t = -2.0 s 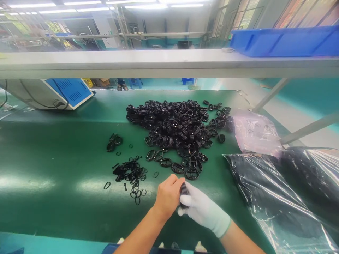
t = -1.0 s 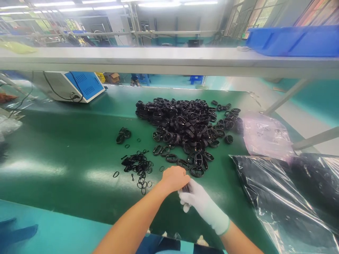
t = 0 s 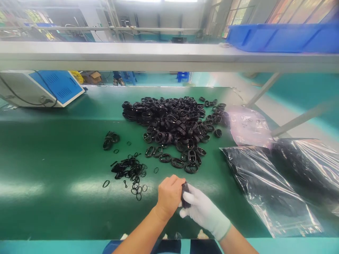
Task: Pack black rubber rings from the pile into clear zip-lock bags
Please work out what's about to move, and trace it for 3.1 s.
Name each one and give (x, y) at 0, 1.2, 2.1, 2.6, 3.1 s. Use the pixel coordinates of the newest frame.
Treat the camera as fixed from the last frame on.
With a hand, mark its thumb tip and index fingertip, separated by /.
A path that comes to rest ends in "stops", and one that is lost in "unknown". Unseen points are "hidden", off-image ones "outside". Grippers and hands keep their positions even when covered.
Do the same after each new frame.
stack of black coiled rings: (185, 195) (205, 183) (204, 182) stops
black oval coiled ring: (191, 169) (200, 180) hidden hidden hidden
left hand: (179, 184)/(186, 181) (199, 188)/(196, 190) (204, 190)/(201, 195) (192, 160)/(194, 162) (200, 175)/(194, 181)
right hand: (186, 195)/(180, 192) (205, 184)/(202, 178) stops

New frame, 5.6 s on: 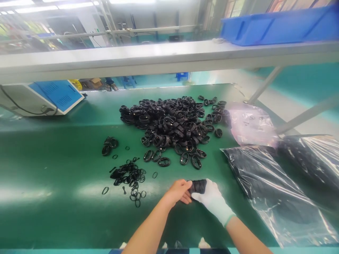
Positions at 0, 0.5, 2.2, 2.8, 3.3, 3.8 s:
stack of black coiled rings: (198, 187) (196, 188) (193, 191) (194, 189) (191, 185) outside
clear zip-lock bag of black rings: (270, 192) (270, 192) (270, 192) (270, 192) (270, 192) (273, 182)
black oval coiled ring: (164, 162) (175, 182) hidden hidden hidden hidden
left hand: (190, 180)/(187, 187) (174, 185)/(174, 174) (188, 206)/(187, 184) (185, 202)/(186, 183) (187, 194)/(185, 179) (294, 242)/(294, 227)
right hand: (195, 193)/(203, 182) (194, 195)/(202, 183) (193, 194)/(208, 179) (186, 194)/(207, 179) (188, 191)/(204, 174) outside

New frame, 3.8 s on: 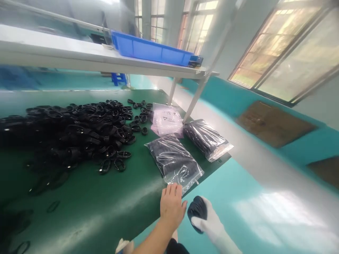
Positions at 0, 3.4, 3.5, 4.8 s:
right hand: (196, 217)/(200, 197) (173, 185)/(186, 172) (175, 185)/(185, 172) (184, 178)/(183, 176)

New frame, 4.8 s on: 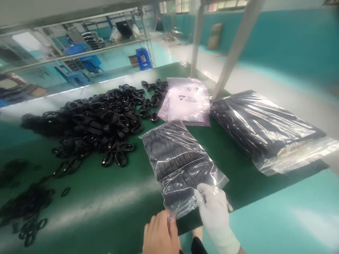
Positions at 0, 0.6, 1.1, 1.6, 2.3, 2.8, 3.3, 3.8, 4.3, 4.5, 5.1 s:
clear zip-lock bag of black rings: (180, 167) (180, 164) (180, 165) (180, 164) (179, 167) (177, 167) (175, 164) (174, 171) (171, 171) (174, 171) (176, 166)
left hand: (172, 218)/(173, 220) (167, 219)/(172, 226) (166, 223)/(173, 230) (166, 223)/(174, 231) (163, 224)/(169, 236) (161, 228)/(166, 244) (190, 215)/(183, 178) (172, 193)/(165, 162) (137, 197)/(142, 204) (162, 209)/(163, 226) (169, 213)/(166, 228)
right hand: (200, 193)/(200, 189) (193, 207)/(187, 199) (182, 217)/(172, 211) (179, 214)/(168, 207) (183, 211)/(174, 204) (191, 207)/(181, 200) (192, 212)/(184, 204) (193, 211)/(186, 203) (225, 192)/(227, 187) (217, 180)/(220, 182) (218, 174)/(222, 176)

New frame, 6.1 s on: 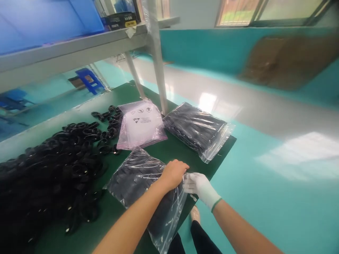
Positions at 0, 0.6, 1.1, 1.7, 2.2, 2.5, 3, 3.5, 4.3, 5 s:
left hand: (184, 171)/(187, 173) (190, 175)/(189, 175) (190, 174)/(189, 175) (190, 177)/(188, 175) (191, 177)/(189, 175) (191, 177)/(189, 175) (190, 176)/(189, 176) (191, 176)/(189, 175) stops
right hand: (188, 174)/(187, 175) (186, 176)/(187, 179) (185, 178)/(186, 181) (185, 179)/(186, 182) unknown

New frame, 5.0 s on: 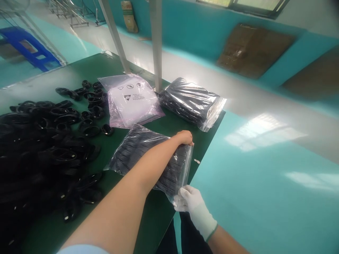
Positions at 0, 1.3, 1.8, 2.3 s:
right hand: (178, 187)/(183, 192) (191, 142)/(190, 144) (186, 152)/(189, 154) (175, 198)/(177, 203)

